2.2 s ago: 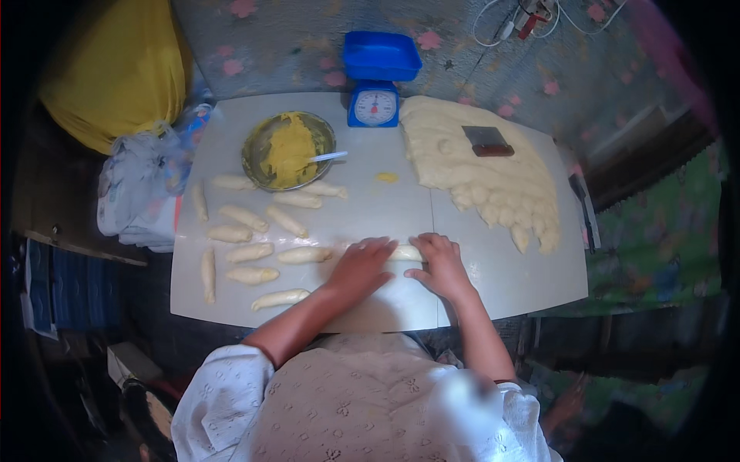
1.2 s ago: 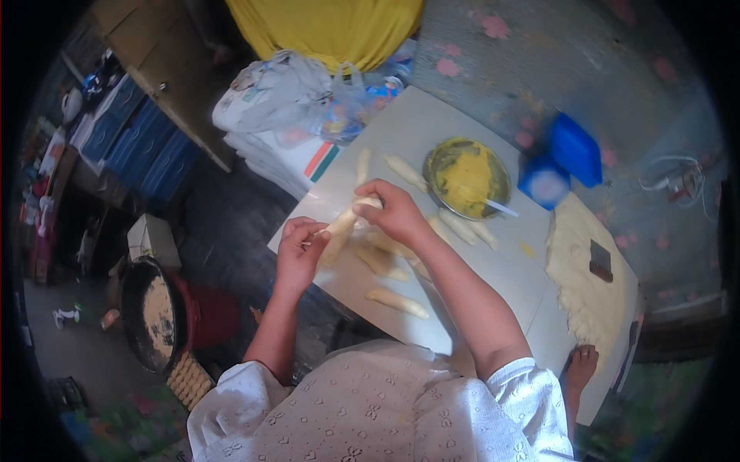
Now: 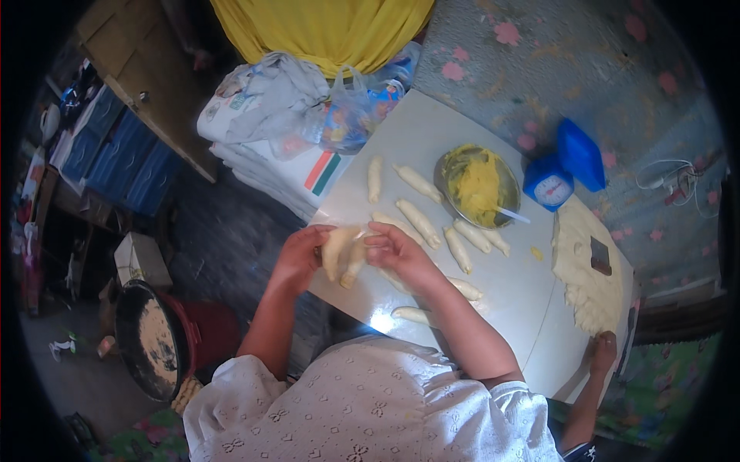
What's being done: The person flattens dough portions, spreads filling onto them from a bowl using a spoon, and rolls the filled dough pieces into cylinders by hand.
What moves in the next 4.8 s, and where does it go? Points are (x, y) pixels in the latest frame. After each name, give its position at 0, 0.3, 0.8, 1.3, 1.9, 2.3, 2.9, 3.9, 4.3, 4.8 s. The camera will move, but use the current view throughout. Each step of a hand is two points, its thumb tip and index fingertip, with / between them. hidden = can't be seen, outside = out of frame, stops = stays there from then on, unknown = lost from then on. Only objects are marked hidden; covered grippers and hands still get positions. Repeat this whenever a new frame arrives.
filled dough roll: (335, 247) (361, 262) (369, 279) (372, 273) (361, 282) stops
dough portion: hidden hidden hidden hidden (578, 317) (581, 305) (599, 329) (507, 322) (514, 308) (490, 317)
left hand: (324, 234)/(337, 230) (351, 273)/(356, 257) (364, 305)/(362, 277) (369, 304)/(368, 280) (429, 352)/(438, 337) (468, 367)/(479, 354) (507, 362)/(514, 344) (507, 349)/(499, 302) (499, 347)/(503, 307) (486, 324)/(485, 310)
right hand: (370, 250)/(368, 232) (369, 260)/(364, 244) (371, 265)/(374, 248) (441, 307)/(448, 296) (552, 322)/(564, 316) (568, 306)/(578, 303) (587, 331)/(594, 324) (505, 326)/(505, 307) (516, 310)/(510, 289) (495, 317)/(493, 300)

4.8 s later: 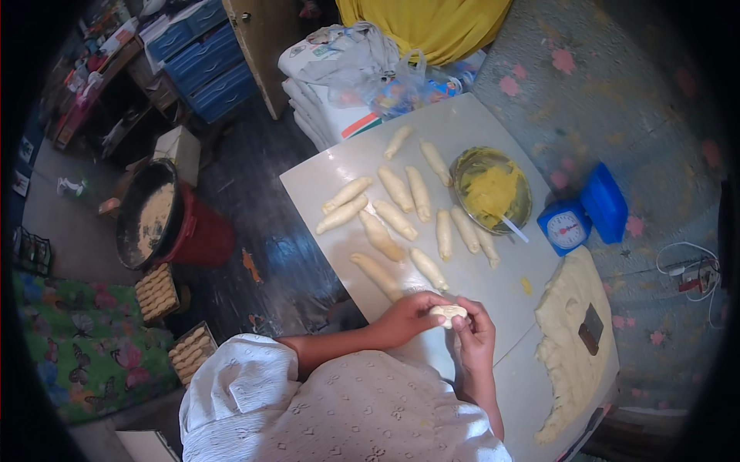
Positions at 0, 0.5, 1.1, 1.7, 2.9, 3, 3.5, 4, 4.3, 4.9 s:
dough portion: (447, 314) (435, 298) (466, 333) (467, 327) (463, 321) stops
left hand: (442, 324)/(448, 310) (430, 310)/(432, 273) (431, 324)/(438, 308) (445, 364)/(470, 332) (441, 337)/(471, 320) (441, 336)/(471, 319) (427, 377)/(432, 357) (296, 354)/(306, 357) (303, 348)/(317, 363) (393, 282)/(449, 301)
right hand: (454, 318)/(459, 301) (436, 305)/(432, 282) (463, 354)/(471, 332) (483, 329)/(483, 304) (473, 324)/(475, 300) (473, 327)/(476, 301) (494, 318)/(512, 293) (487, 318)/(506, 291) (491, 317)/(511, 291) (435, 365)/(451, 327)

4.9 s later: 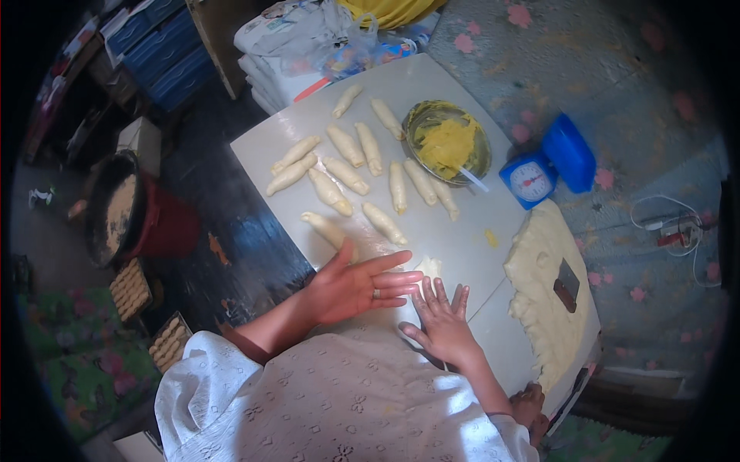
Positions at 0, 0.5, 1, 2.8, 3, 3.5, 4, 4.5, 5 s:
left hand: (343, 236)/(409, 256) (369, 236)/(428, 263) (372, 240)/(432, 267) (276, 314)/(275, 312) (285, 313)/(286, 304) (289, 312)/(291, 305) (334, 281)/(359, 266) (388, 253)/(413, 263) (407, 271)/(421, 264)
right hand: (404, 329)/(417, 288) (409, 324)/(424, 283) (445, 293)/(445, 277) (378, 299)/(355, 286) (397, 295)/(374, 283) (432, 294)/(417, 274) (444, 298)/(436, 272) (447, 303)/(456, 278) (414, 309)/(430, 280)

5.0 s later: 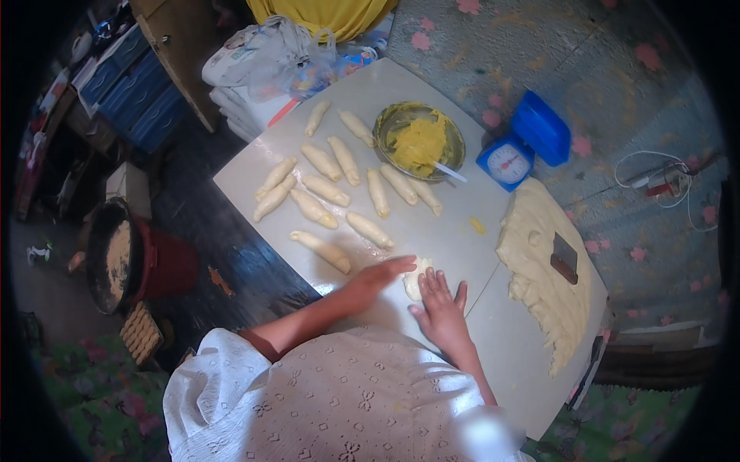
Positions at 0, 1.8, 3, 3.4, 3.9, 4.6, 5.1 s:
left hand: (397, 271)/(412, 263) (397, 344)/(410, 299) (404, 312)/(409, 262) (403, 312)/(411, 266) (390, 327)/(402, 285) (385, 337)/(406, 298) (392, 352)/(417, 314)
right hand: (413, 307)/(424, 277) (402, 327)/(421, 295) (405, 273)/(424, 247) (414, 296)/(435, 269) (400, 324)/(419, 289) (386, 352)/(401, 316) (406, 333)/(430, 305)

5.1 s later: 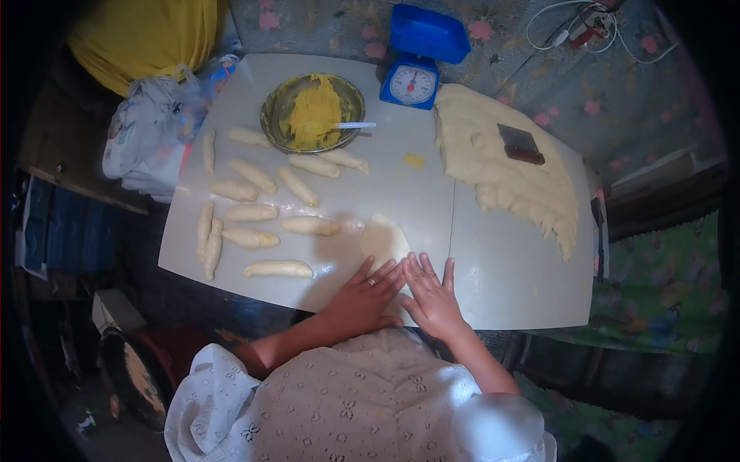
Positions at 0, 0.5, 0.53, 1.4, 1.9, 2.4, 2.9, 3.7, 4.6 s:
white plastic spoon: (351, 125) (351, 125) (351, 125) (351, 125) (351, 125) (351, 125) (351, 125) (345, 125) (406, 233)
left hand: (399, 322)/(403, 274) (394, 290)/(380, 241) (393, 288)/(378, 239) (379, 278)/(355, 231) (385, 277)/(373, 233) (379, 302)/(367, 253) (387, 298)/(373, 249) (385, 299)/(381, 256) (353, 277)/(356, 258)
right hand: (402, 299)/(409, 261) (399, 262)/(411, 225) (395, 260)/(408, 223) (361, 245)/(374, 205) (398, 228)/(411, 193) (389, 314)/(393, 273) (384, 296)/(382, 259) (359, 126)/(357, 120) (419, 236)/(420, 230)

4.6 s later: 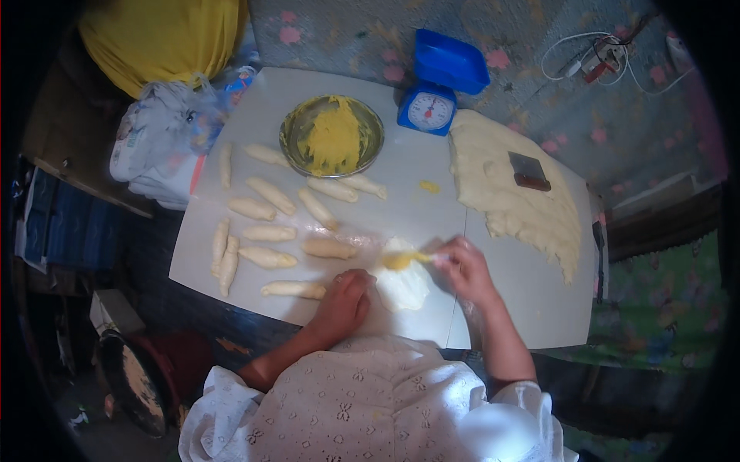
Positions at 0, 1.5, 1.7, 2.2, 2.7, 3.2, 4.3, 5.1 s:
dough portion: (401, 275) (401, 275) (401, 275) (401, 275) (401, 275) (399, 265) (399, 259) (398, 254)
white plastic spoon: (421, 258) (435, 269) (443, 276) (421, 256) (387, 182) stops
left hand: (366, 298)/(370, 280) (357, 294)/(367, 282) (359, 297)/(367, 285) (368, 309)/(372, 296) (388, 318)/(386, 308) (386, 293)/(385, 290) (369, 283)/(376, 265) (379, 264)/(381, 249)
right hand: (433, 261)/(433, 255) (454, 269)/(456, 265) (462, 278)/(465, 273) (436, 253)/(439, 248) (414, 264)/(411, 248) (427, 280)/(425, 278) (427, 270)/(423, 264) (414, 270)/(411, 250)

